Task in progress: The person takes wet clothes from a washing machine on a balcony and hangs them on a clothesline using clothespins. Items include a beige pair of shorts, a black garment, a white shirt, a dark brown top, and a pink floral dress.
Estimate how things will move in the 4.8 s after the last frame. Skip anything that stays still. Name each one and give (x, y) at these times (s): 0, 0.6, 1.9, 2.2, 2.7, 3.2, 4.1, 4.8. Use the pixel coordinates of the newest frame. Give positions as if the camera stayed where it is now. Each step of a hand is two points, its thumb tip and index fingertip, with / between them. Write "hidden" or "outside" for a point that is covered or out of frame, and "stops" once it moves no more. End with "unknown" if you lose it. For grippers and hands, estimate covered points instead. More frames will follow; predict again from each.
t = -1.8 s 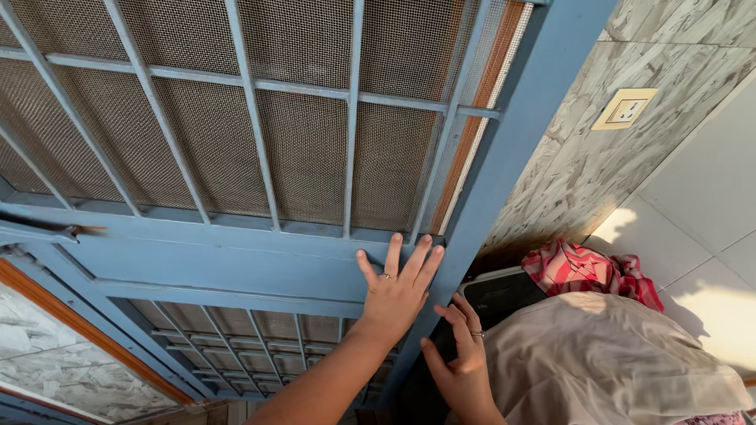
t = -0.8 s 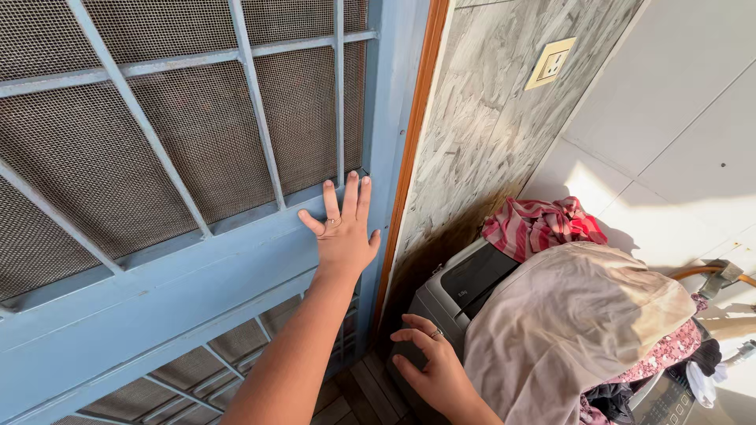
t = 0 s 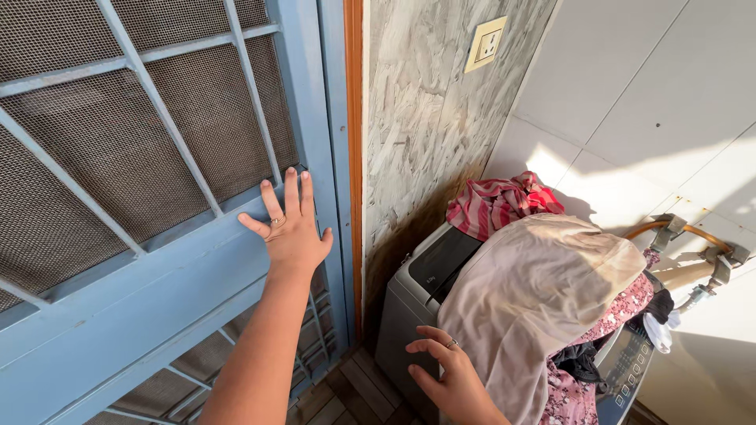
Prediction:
blue metal screen door: (154, 301) (370, 162) stops
beige trousers: (532, 295) (532, 295) (490, 253) (459, 269) (381, 293) (431, 292) (474, 386) (488, 388)
left hand: (327, 230)/(302, 175) (490, 344)/(475, 297) (494, 247)/(473, 221) (445, 233)/(453, 227) (381, 253)/(378, 248) (458, 327)/(446, 278) (468, 366)/(460, 337) (431, 358)/(422, 333)
right hand: (413, 370)/(408, 347) (536, 346)/(532, 327) (538, 222)/(553, 219) (557, 233)/(552, 228) (554, 283)/(566, 246) (513, 304)/(502, 253) (520, 355)/(490, 348) (639, 422)/(659, 394)

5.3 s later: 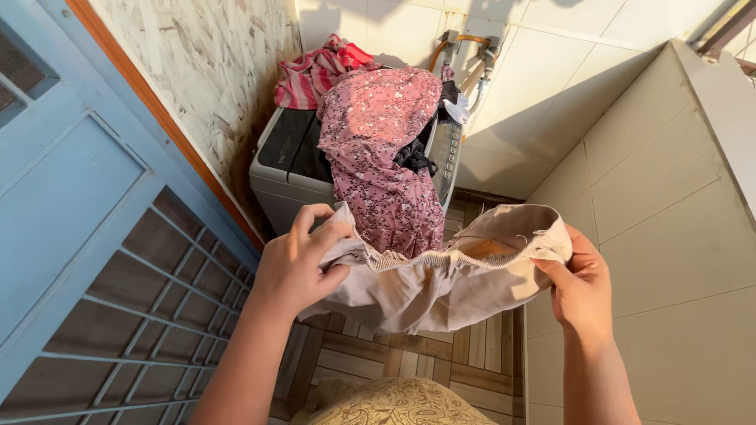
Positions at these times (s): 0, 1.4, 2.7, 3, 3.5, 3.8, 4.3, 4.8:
beige trousers: (437, 277) (697, 296) outside outside outside hidden hidden hidden
left hand: (343, 262)/(344, 231) (601, 237)/(609, 218) outside unknown
right hand: (540, 256)/(542, 226) outside outside unknown

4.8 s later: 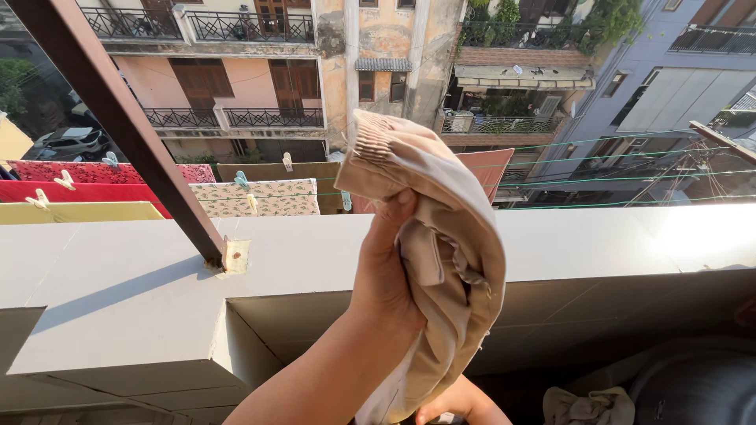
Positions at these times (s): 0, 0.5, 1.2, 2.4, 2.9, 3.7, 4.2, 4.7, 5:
beige trousers: (443, 248) (247, 220) (406, 126) (320, 162) (309, 154) (382, 155) (415, 143) (412, 125) (403, 116)
green clothespin: (359, 181) (359, 181) (359, 181) (359, 181) (430, 176) (539, 168) (513, 165) stops
left hand: (403, 196)/(433, 186) (88, 155)/(128, 125) (237, 130)/(257, 111) (263, 150)/(262, 138) (286, 146)/(285, 141) (377, 146)/(378, 142) (405, 111)/(414, 91) (353, 78)/(339, 62) (317, 65)/(305, 59)
right hand: (425, 407)/(401, 354) (407, 376)/(392, 354) (596, 125)/(604, 108) (400, 211)/(392, 202) (358, 198)/(361, 196) (530, 178)/(538, 165) (444, 130)/(442, 119) (492, 96)/(493, 85) (500, 71)/(493, 65)

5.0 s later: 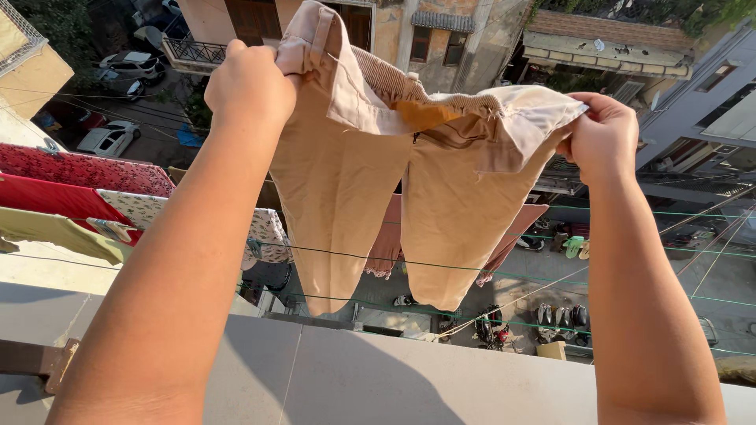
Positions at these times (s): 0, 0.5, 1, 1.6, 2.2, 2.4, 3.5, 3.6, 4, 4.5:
beige trousers: (408, 159) (408, 196) (407, 231) (383, 280) (388, 246) (384, 248) (393, 252) (397, 257) (373, 263) (375, 252)
left hand: (288, 74)/(272, 63) (338, 170)/(342, 152) (342, 219)/(329, 220) (306, 245)/(302, 244) (300, 212)/(300, 214) (307, 220)/(300, 248) (381, 246)/(387, 231) (386, 251)/(388, 232) (373, 243)/(374, 241) (368, 235)/(368, 234)
right hand: (572, 107)/(563, 97) (510, 166)/(503, 152) (480, 237)/(480, 249) (431, 243)/(442, 244) (387, 243)/(394, 255) (394, 229)/(397, 241) (467, 264)/(479, 252) (460, 251)/(474, 252) (448, 225)/(451, 231) (462, 227)/(459, 237)

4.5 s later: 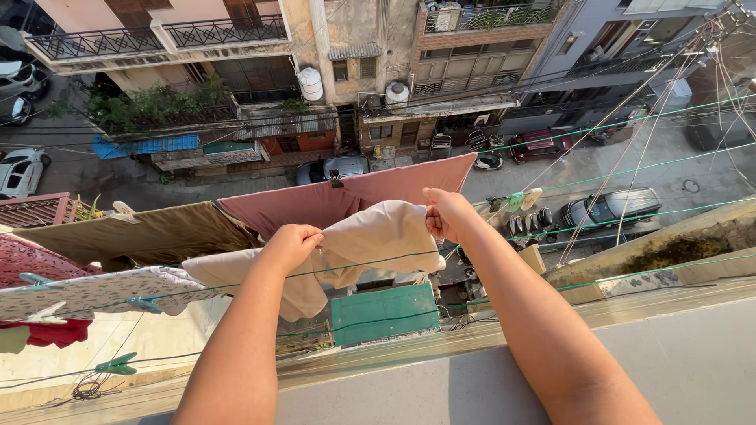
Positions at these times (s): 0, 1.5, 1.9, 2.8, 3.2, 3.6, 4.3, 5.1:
beige trousers: (337, 254) (354, 249) (341, 265) (338, 267) (342, 270) (333, 274) (323, 257) (323, 269)
beige clothespin: (532, 198) (532, 198) (532, 198) (529, 185) (381, 200) (330, 241) (342, 228) (342, 228)
green clothespin: (515, 202) (515, 202) (515, 202) (515, 202) (515, 202) (515, 202) (515, 202) (464, 187)
left hand: (322, 238)/(323, 235) (346, 251)/(341, 239) (333, 250)/(333, 246) (326, 255)/(329, 248) (332, 255)/(331, 250) (335, 255)/(336, 247) (261, 255)/(266, 242) (251, 260)/(255, 251)
right hand: (423, 198)/(423, 209) (442, 222)/(435, 216) (469, 207)/(474, 209) (534, 197)/(527, 182) (406, 206)/(414, 191) (355, 249)/(358, 234) (436, 217)/(434, 215) (481, 204)/(480, 185)

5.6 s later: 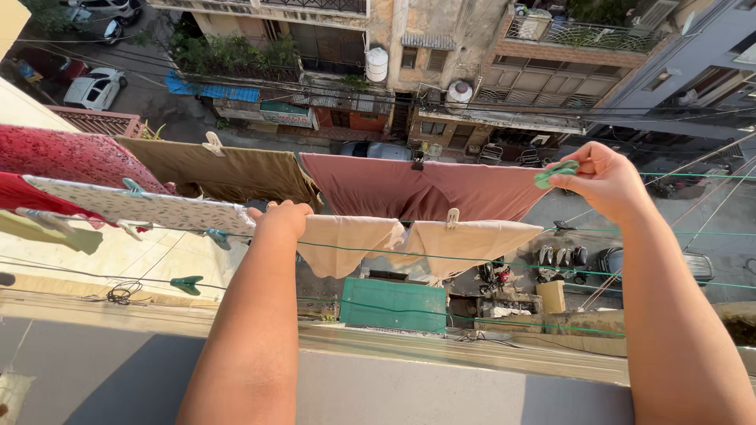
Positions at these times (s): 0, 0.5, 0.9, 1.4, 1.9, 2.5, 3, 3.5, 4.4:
beige trousers: (396, 242) (403, 246) (407, 254) (408, 236) (409, 246) (403, 236) (420, 242) (421, 256) (433, 238)
green clothespin: (555, 176) (351, 212) (361, 210) stops
black clothespin: (562, 228) (562, 228) (562, 228) (562, 228) (562, 228) (562, 228) (589, 222) (609, 218) (656, 171)
left hand: (296, 225)/(309, 218) (297, 221)/(315, 213) (308, 221)/(301, 223) (320, 185)/(320, 197) (312, 188)/(303, 182) (288, 226)/(303, 203) (315, 212)/(315, 207) (311, 227)/(316, 222) (316, 176)/(324, 164)
right hand: (552, 183)/(561, 171) (351, 213)/(360, 203) (404, 240)/(405, 233) (410, 234)/(413, 229) (411, 236)/(414, 231) (489, 234)/(494, 202) (567, 228)/(560, 226) (568, 233)/(576, 233) (621, 165)/(620, 149)

